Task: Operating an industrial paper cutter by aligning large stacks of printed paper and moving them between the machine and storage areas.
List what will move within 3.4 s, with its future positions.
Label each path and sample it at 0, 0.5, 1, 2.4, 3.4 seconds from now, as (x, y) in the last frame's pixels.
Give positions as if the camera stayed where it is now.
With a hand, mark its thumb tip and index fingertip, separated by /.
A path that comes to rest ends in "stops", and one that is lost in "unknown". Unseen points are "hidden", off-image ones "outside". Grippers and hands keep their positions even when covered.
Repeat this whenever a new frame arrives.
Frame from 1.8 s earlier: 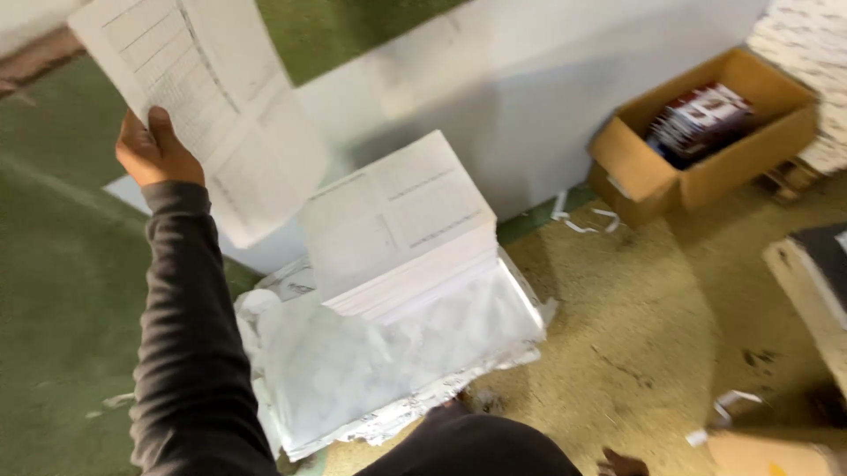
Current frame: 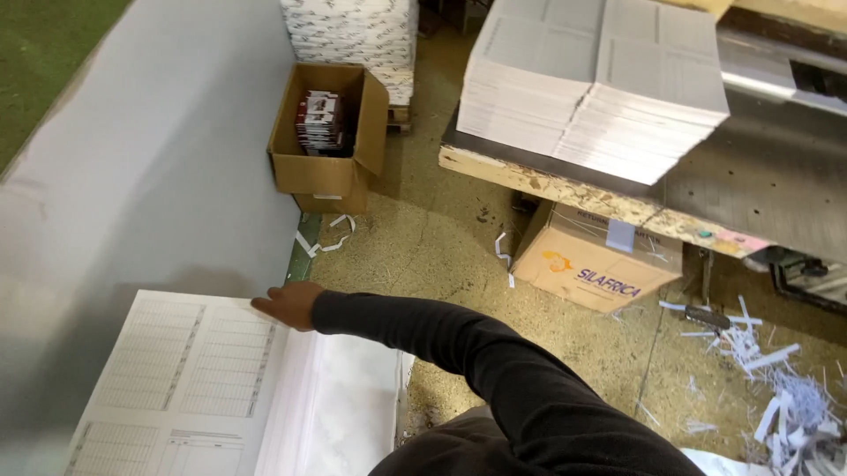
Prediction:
small stack of cut printed forms: hidden (772, 77) (772, 77) (770, 51) (836, 71)
right hand: (292, 320)/(253, 304) (498, 365)/(499, 342) (718, 423)/(722, 434) (770, 88)/(775, 97) (822, 133)/(821, 143)

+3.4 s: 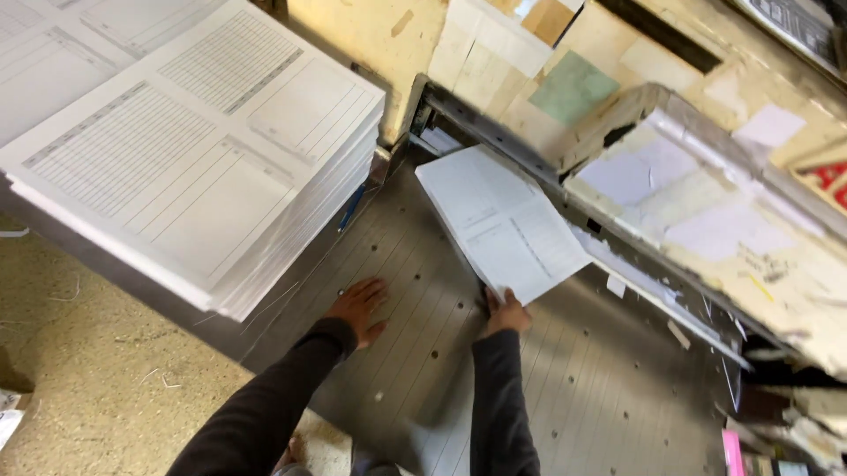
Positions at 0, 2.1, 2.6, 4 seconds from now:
small stack of cut printed forms: (500, 225) outside outside (13, 23)
left hand: (386, 323)/(389, 295) outside/(265, 437) outside outside
right hand: (511, 288)/(519, 297) (482, 468)/(485, 447) outside (126, 6)/(154, 48)

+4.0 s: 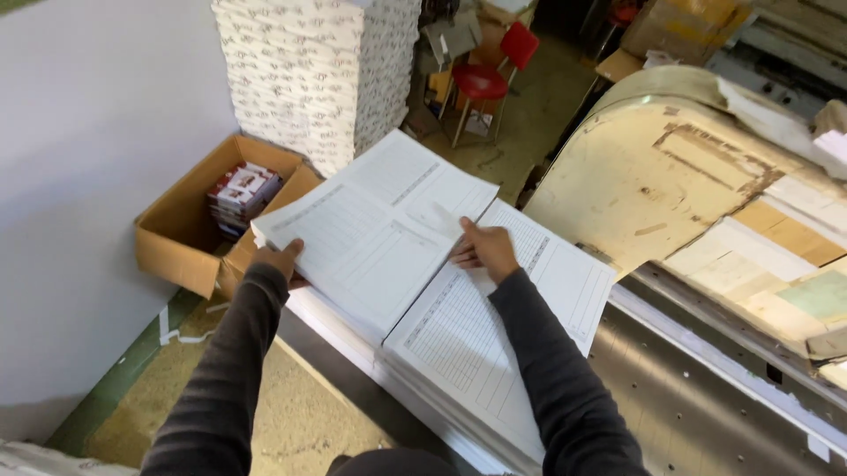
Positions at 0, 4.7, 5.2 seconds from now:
small stack of cut printed forms: (377, 231) hidden (448, 320)
right hand: (460, 221)/(460, 243) outside unknown

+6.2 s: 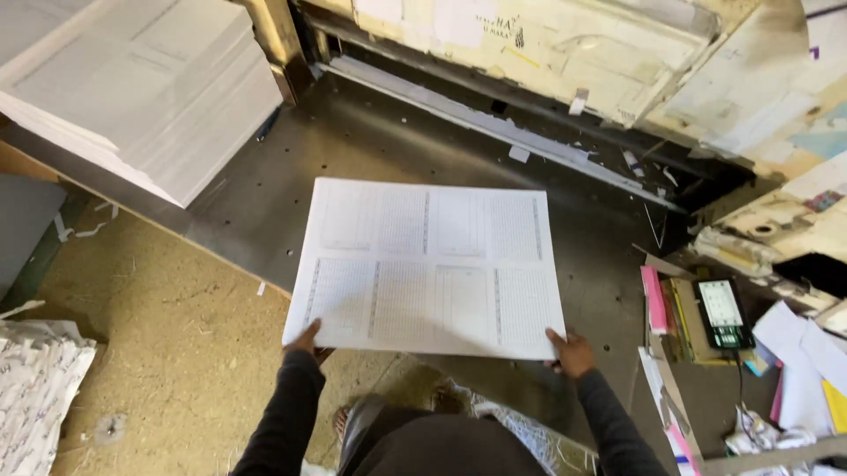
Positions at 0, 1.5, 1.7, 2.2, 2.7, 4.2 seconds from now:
stack of large printed sheets: (427, 264) (412, 303) (425, 265) (435, 214) (442, 257) (421, 199)
left hand: (324, 314)/(324, 327) (340, 224)/(312, 221) (331, 198)/(310, 196) (257, 196)/(227, 159) (283, 178)/(258, 155) (333, 166)/(320, 150)
right hand: (544, 329)/(551, 343) (514, 265)/(545, 278) (539, 261)/(557, 266) (627, 315)/(667, 297) (632, 293)/(667, 297) (522, 166)/(641, 179)

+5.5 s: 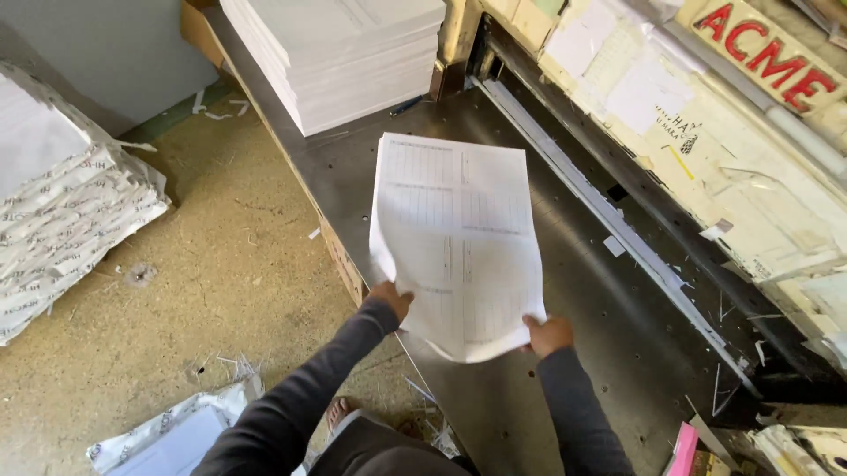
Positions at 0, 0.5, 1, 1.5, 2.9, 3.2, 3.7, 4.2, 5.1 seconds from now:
stack of large printed sheets: (457, 245) (447, 299) (455, 265) (542, 149) (548, 191) (560, 184) (564, 143) (484, 228) (466, 243)
left hand: (414, 296)/(396, 294) (376, 314)/(362, 311) (376, 263)/(365, 265) (379, 192)/(358, 180) (428, 177)/(422, 146) (443, 163)/(421, 123) (437, 182)/(434, 155) (420, 273)/(409, 258) (346, 230)/(355, 234)
right hand: (523, 319)/(531, 327) (525, 333)/(528, 342) (552, 279)/(562, 279) (666, 268)/(685, 255) (633, 257)/(670, 244) (657, 261)/(731, 258) (673, 200)/(755, 193) (500, 168)/(522, 139) (529, 384)/(529, 383)

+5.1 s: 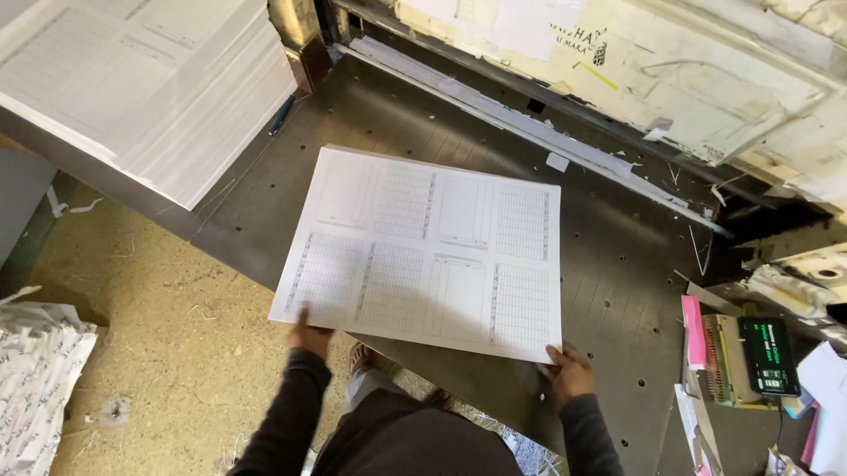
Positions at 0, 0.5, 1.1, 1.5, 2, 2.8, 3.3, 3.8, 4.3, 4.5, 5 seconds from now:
stack of large printed sheets: (427, 249) (437, 226) (421, 300) (465, 247) (479, 282) (487, 267) (490, 262) (473, 245) (472, 239) (454, 234) (437, 246)
left hand: (304, 303)/(315, 296) (321, 239)/(310, 242) (330, 233)/(299, 232) (290, 193)/(274, 184) (292, 228)/(265, 201) (307, 213)/(281, 178) (319, 202)/(296, 181) (322, 199)/(301, 171) (329, 209)/(299, 175) (340, 172)/(315, 161) (354, 201)/(324, 194)
right hand: (550, 349)/(548, 345) (574, 289)/(580, 295) (537, 259)/(548, 273) (642, 282)/(661, 276) (656, 290)/(699, 298) (663, 295)/(700, 316) (690, 296)/(674, 278) (677, 297)/(662, 286) (603, 287)/(653, 282) (583, 240)/(624, 242) (519, 230)/(547, 242)

